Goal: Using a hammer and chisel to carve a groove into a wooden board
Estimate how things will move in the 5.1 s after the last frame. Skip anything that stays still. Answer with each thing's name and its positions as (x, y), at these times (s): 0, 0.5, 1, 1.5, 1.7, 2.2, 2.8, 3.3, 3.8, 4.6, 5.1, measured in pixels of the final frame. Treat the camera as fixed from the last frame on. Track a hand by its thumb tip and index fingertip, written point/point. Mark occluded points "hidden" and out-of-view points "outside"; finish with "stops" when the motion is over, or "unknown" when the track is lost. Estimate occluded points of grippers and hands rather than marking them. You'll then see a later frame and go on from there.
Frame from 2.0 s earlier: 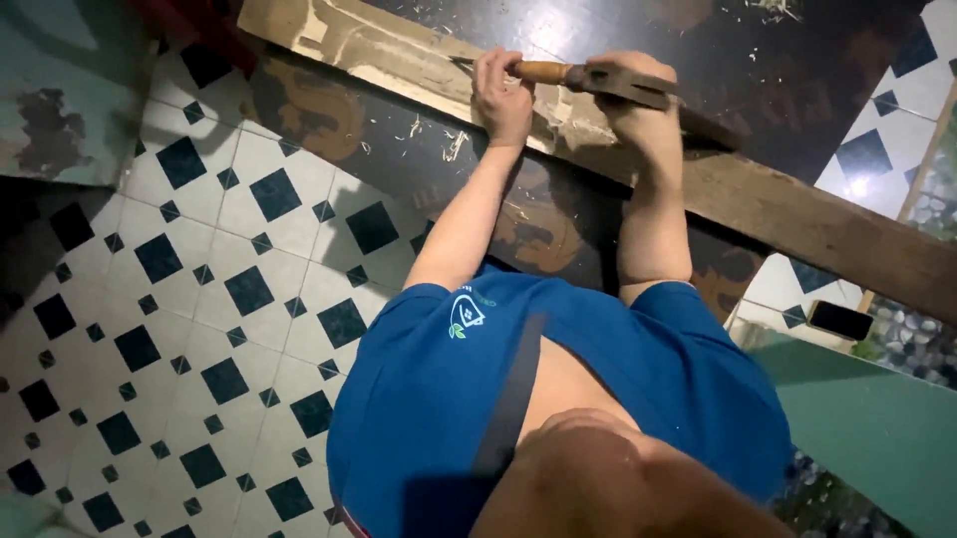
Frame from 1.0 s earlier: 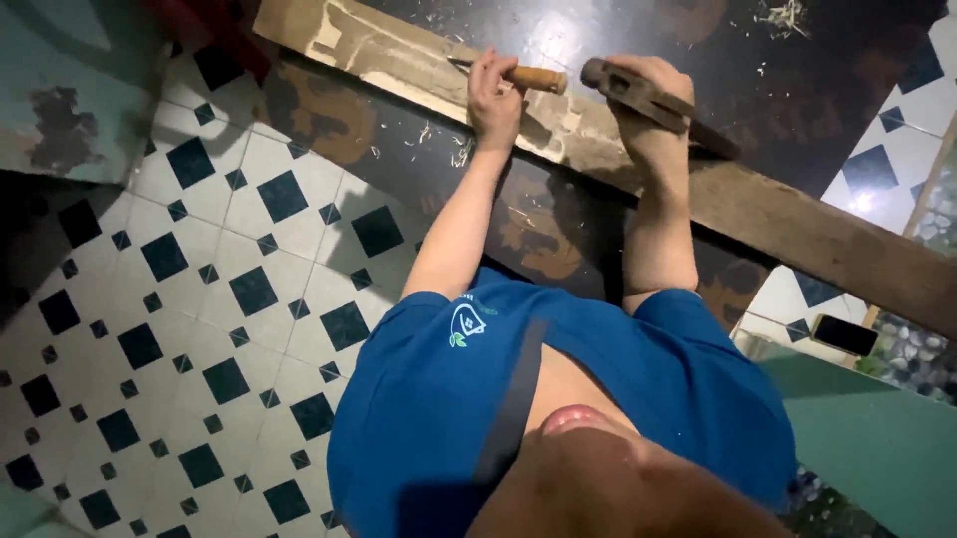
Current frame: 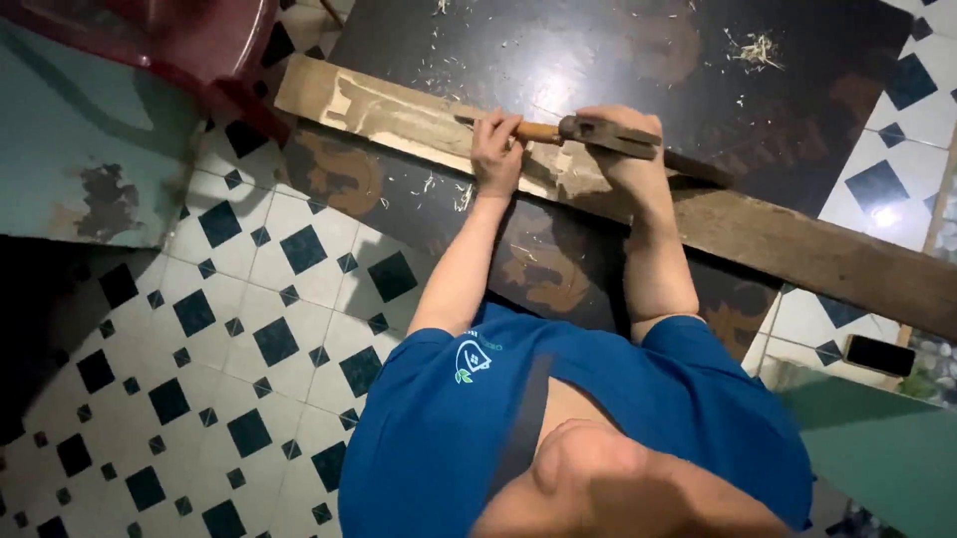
claw hammer: (624, 143) (613, 143) (625, 148) (636, 139) (647, 139) (639, 141) (635, 149) (624, 153) (638, 148) stops
left hand: (511, 136)/(519, 119) (518, 141)/(529, 128) (517, 136)/(524, 117) (523, 136)/(532, 119) (530, 133)/(531, 122) (524, 142)/(536, 124) (514, 144)/(535, 123) (522, 143)/(532, 123) stops
right hand: (587, 130)/(576, 119) (579, 135)/(568, 130) (576, 144)/(572, 127) (594, 141)/(586, 118) (606, 136)/(601, 114) (600, 147)/(593, 121) (594, 143)/(583, 145) (590, 158)/(572, 138) (605, 144)/(593, 126) (589, 142)/(587, 153) (591, 135)/(583, 126)

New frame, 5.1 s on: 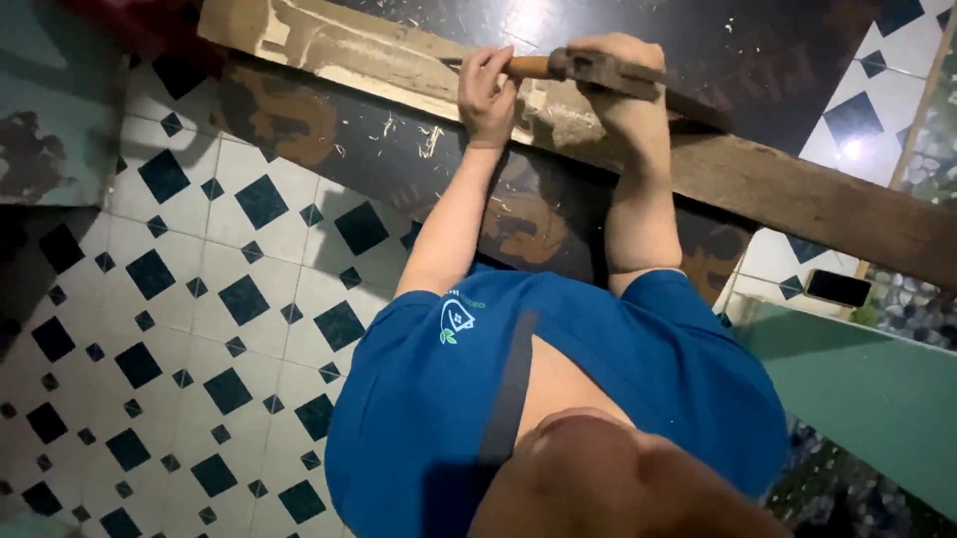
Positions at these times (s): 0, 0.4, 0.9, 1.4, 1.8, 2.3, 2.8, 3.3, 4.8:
claw hammer: (621, 79) (612, 77) (606, 80) (618, 94) (634, 82) (635, 80) (622, 77) (632, 86) (614, 103)
right hand: (574, 62)/(566, 51) (562, 58)/(552, 55) (563, 73)/(565, 90) (551, 76)/(544, 77) (585, 66)/(578, 57) (579, 67)/(582, 47) (574, 55)/(570, 48) (585, 62)/(577, 59) (565, 101)/(565, 70)

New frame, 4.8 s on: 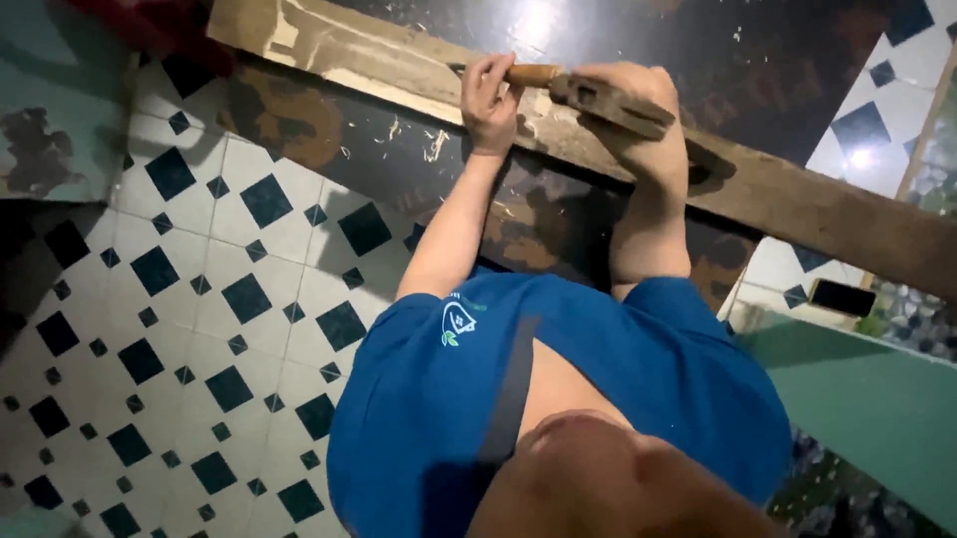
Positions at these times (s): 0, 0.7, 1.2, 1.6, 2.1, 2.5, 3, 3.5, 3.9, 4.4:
right hand: (571, 106)/(571, 75) (578, 111)/(567, 77) (566, 108)/(561, 69) (565, 110)/(561, 70) (565, 112)/(565, 69) (579, 110)/(583, 63) (570, 120)/(569, 71) (568, 119)/(566, 70) (569, 116)/(563, 73) (574, 126)/(564, 77)

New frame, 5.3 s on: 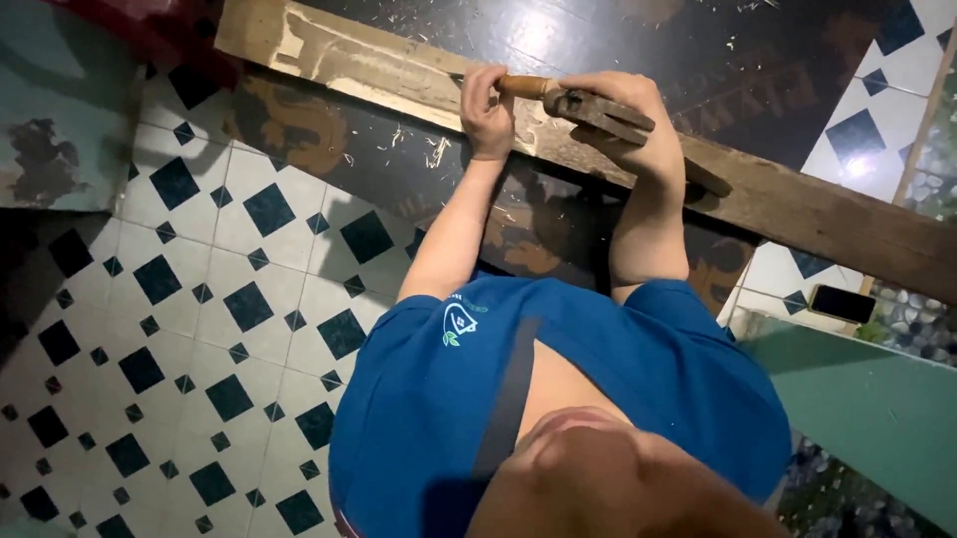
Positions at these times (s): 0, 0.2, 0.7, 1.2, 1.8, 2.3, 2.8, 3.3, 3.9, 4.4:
right hand: (565, 129)/(560, 86) (571, 135)/(566, 88) (562, 119)/(556, 80) (562, 121)/(560, 74) (574, 119)/(561, 75) (578, 122)/(566, 75) (580, 124)/(585, 74) (577, 120)/(565, 72) (580, 131)/(583, 77) (579, 115)/(563, 73)

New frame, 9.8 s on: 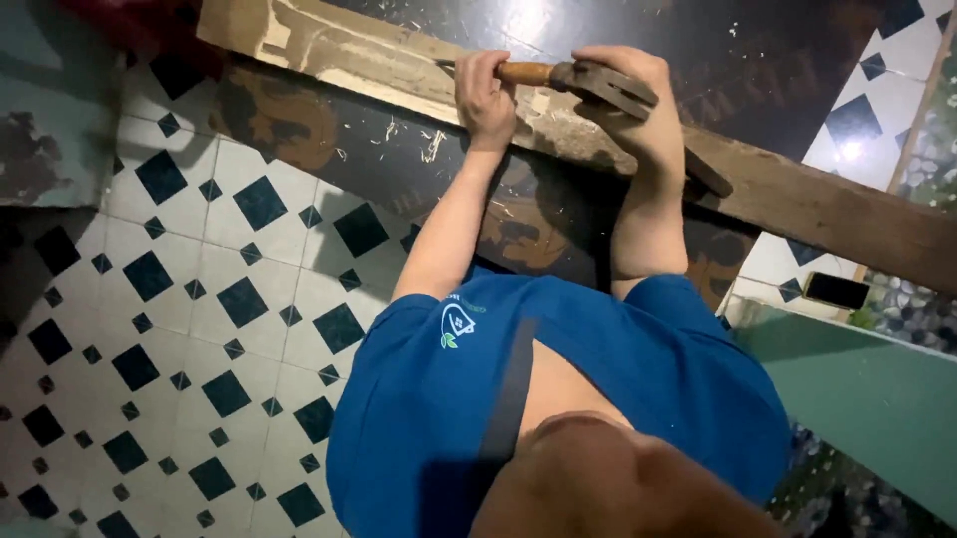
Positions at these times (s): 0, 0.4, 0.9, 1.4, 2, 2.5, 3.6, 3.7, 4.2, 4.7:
right hand: (580, 103)/(576, 55) (573, 103)/(565, 55) (584, 109)/(580, 57) (586, 106)/(589, 59) (578, 105)/(573, 58) (580, 102)/(570, 54) (575, 110)/(560, 66) stops

